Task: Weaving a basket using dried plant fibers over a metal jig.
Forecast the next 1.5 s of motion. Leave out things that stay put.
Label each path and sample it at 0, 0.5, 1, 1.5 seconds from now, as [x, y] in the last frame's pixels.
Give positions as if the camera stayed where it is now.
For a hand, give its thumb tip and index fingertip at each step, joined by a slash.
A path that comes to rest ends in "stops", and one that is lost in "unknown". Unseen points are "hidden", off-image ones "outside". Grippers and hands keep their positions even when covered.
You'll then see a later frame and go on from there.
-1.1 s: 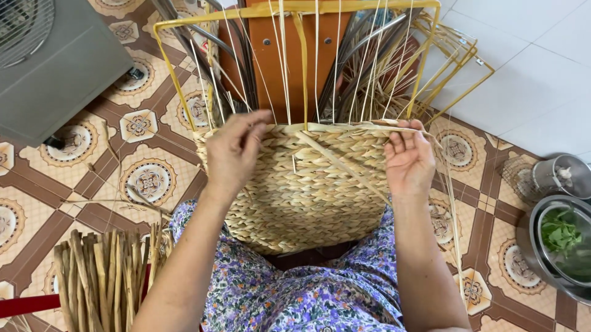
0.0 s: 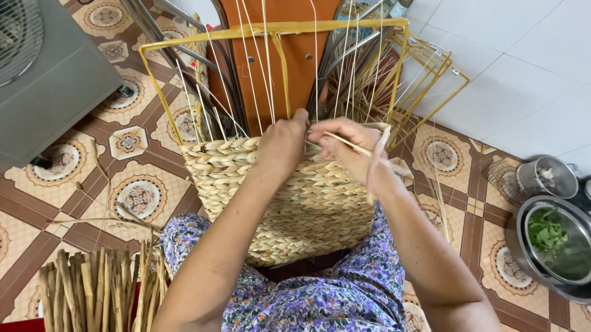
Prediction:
dried plant fiber strand: [356, 147] [341, 138] [376, 135] [394, 168]
dried plant fiber strand: hidden [344, 159] [345, 117] [346, 72]
left hand: [297, 134]/[297, 129] [312, 129]/[316, 121] [321, 142]/[323, 140] [311, 130]/[309, 130]
right hand: [323, 139]/[314, 134] [348, 143]/[363, 140] [348, 148]/[348, 142] [331, 121]/[329, 119]

